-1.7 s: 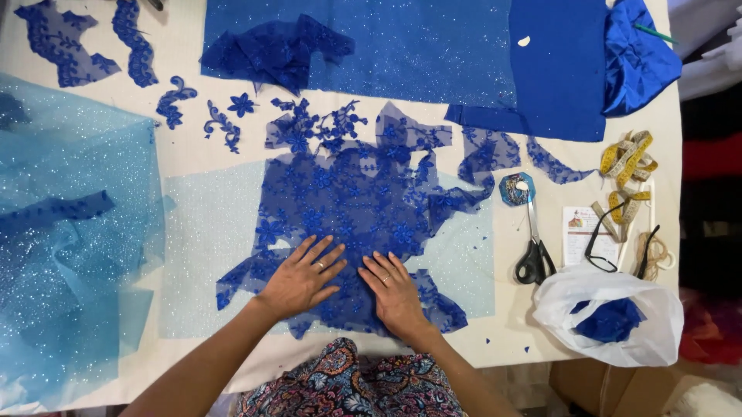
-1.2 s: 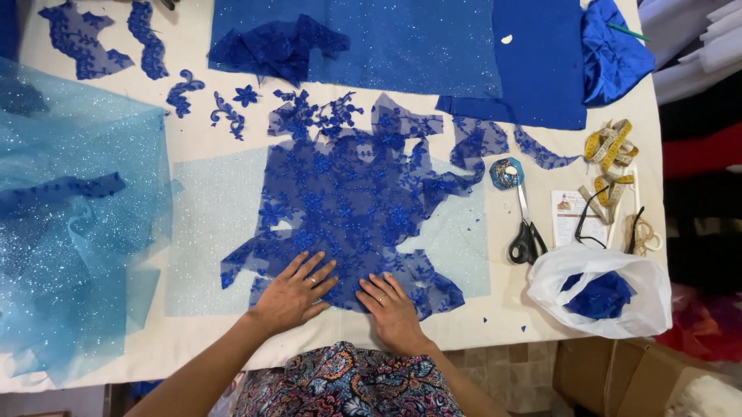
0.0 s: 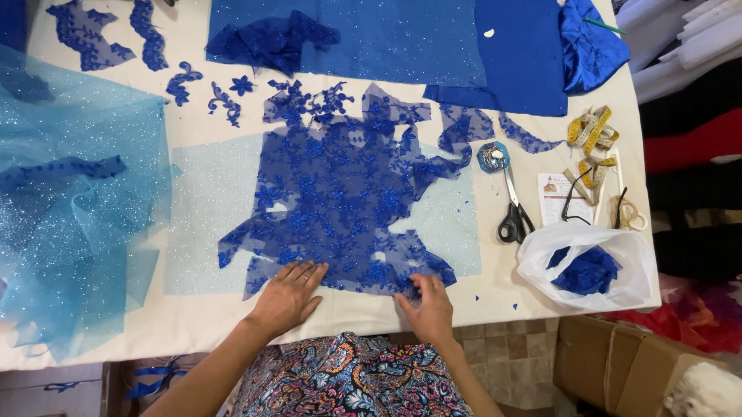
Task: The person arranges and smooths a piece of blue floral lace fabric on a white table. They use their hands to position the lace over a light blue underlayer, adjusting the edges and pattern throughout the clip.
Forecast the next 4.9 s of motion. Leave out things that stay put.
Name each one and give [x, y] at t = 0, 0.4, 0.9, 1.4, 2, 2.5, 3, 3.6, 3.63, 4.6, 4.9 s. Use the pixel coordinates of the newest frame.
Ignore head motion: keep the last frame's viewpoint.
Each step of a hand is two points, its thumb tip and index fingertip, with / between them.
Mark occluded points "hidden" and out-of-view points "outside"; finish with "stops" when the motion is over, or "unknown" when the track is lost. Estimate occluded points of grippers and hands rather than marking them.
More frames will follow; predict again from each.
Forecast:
left hand: [324, 299]/[326, 265] [325, 300]/[324, 281] [336, 304]/[336, 281] [342, 302]/[345, 268] [326, 256]/[331, 249] [328, 292]/[327, 290] [305, 327]/[307, 313] [302, 280]/[315, 268] [302, 281]/[314, 270] [310, 287]/[305, 260] [311, 285]/[299, 260]
right hand: [397, 295]/[411, 279] [408, 291]/[411, 288] [406, 297]/[414, 283] [397, 271]/[405, 272] [397, 214]/[401, 217] [413, 286]/[420, 282] [415, 296]/[425, 292] [363, 301]/[361, 280] [360, 301]/[358, 281] [363, 295]/[364, 274] [363, 294]/[365, 276]

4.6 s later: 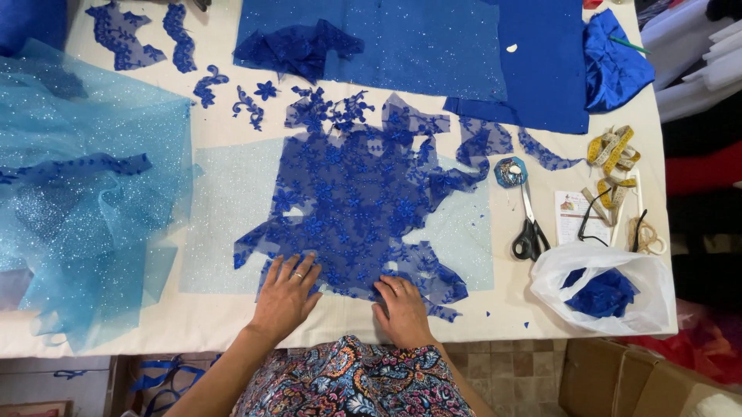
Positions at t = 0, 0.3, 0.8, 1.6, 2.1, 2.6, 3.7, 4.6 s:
left hand: [322, 293]/[319, 265] [323, 290]/[313, 264] [341, 260]/[327, 225] [323, 245]/[304, 216] [258, 299]/[226, 259] [254, 336]/[200, 295] [238, 345]/[205, 294] [240, 347]/[205, 294]
right hand: [374, 304]/[376, 283] [374, 302]/[377, 285] [373, 275]/[378, 243] [381, 275]/[388, 247] [415, 262]/[424, 241] [446, 270]/[453, 255] [541, 332]/[551, 327] [541, 332]/[554, 329]

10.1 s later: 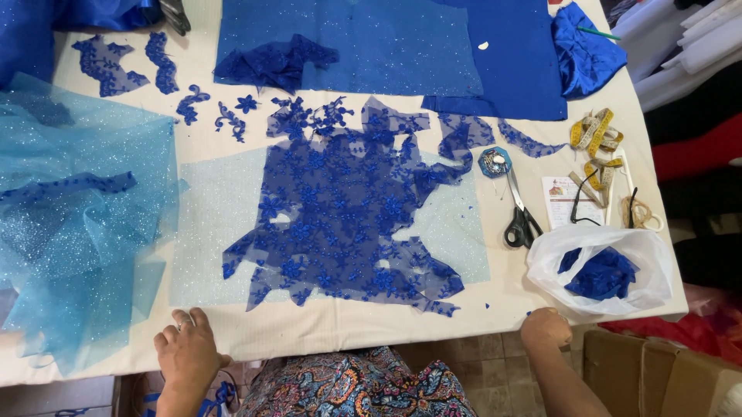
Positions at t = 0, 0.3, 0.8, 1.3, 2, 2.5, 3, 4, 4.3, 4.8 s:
left hand: [230, 361]/[191, 311] [231, 361]/[192, 310] [230, 362]/[191, 309] [229, 367]/[191, 309] [229, 268]/[210, 263] [227, 264]/[219, 256] [227, 263]/[223, 261] [224, 252]/[226, 249] [221, 245]/[227, 240] [223, 241]/[226, 231]
right hand: [542, 324]/[555, 321] [541, 325]/[555, 319] [541, 324]/[556, 321] [531, 328]/[551, 318] [401, 305]/[410, 291] [394, 306]/[405, 286] [399, 299]/[404, 293] [404, 298]/[397, 295] [410, 286]/[400, 271] [413, 284]/[396, 282]

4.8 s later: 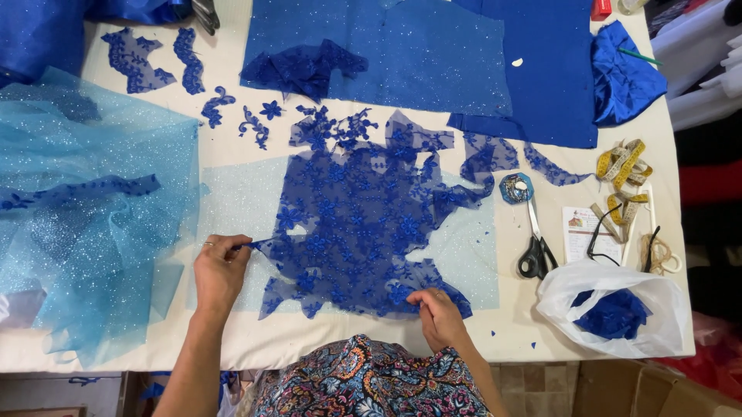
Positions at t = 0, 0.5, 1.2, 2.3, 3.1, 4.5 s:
large blue floral lace fabric: [357, 228] [358, 228] [354, 210] stops
left hand: [246, 250]/[250, 241] [244, 248]/[246, 239] [243, 193]/[247, 187] [260, 178]/[260, 179] [281, 165]/[277, 169] [300, 165]/[277, 171]
right hand: [426, 304]/[410, 300] [406, 318]/[412, 292] [447, 244]/[445, 240] [442, 228]/[439, 234] [431, 211]/[436, 219] [425, 217]/[442, 224]

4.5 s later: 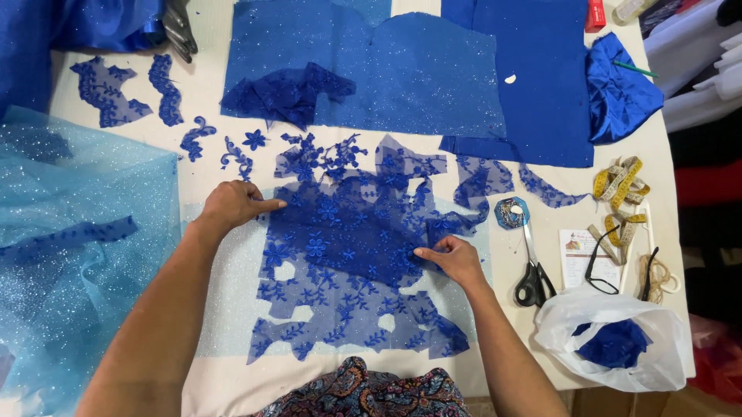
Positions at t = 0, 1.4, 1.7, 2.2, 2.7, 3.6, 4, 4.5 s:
large blue floral lace fabric: [345, 235] [347, 235] [346, 236] [345, 234] [345, 237] [344, 259] [346, 264] [344, 266]
left hand: [284, 204]/[260, 209] [261, 208]/[256, 210] [258, 209]/[255, 211] [260, 217]/[273, 216] [256, 235]/[268, 238] [233, 292]/[243, 297] [232, 297]/[236, 301] [305, 340]/[312, 324]
right hand: [417, 252]/[435, 255] [437, 256]/[443, 255] [440, 261]/[444, 258] [438, 261]/[437, 253] [443, 284]/[434, 279] [448, 339]/[440, 339] [436, 347]/[429, 344] [425, 354]/[421, 349]

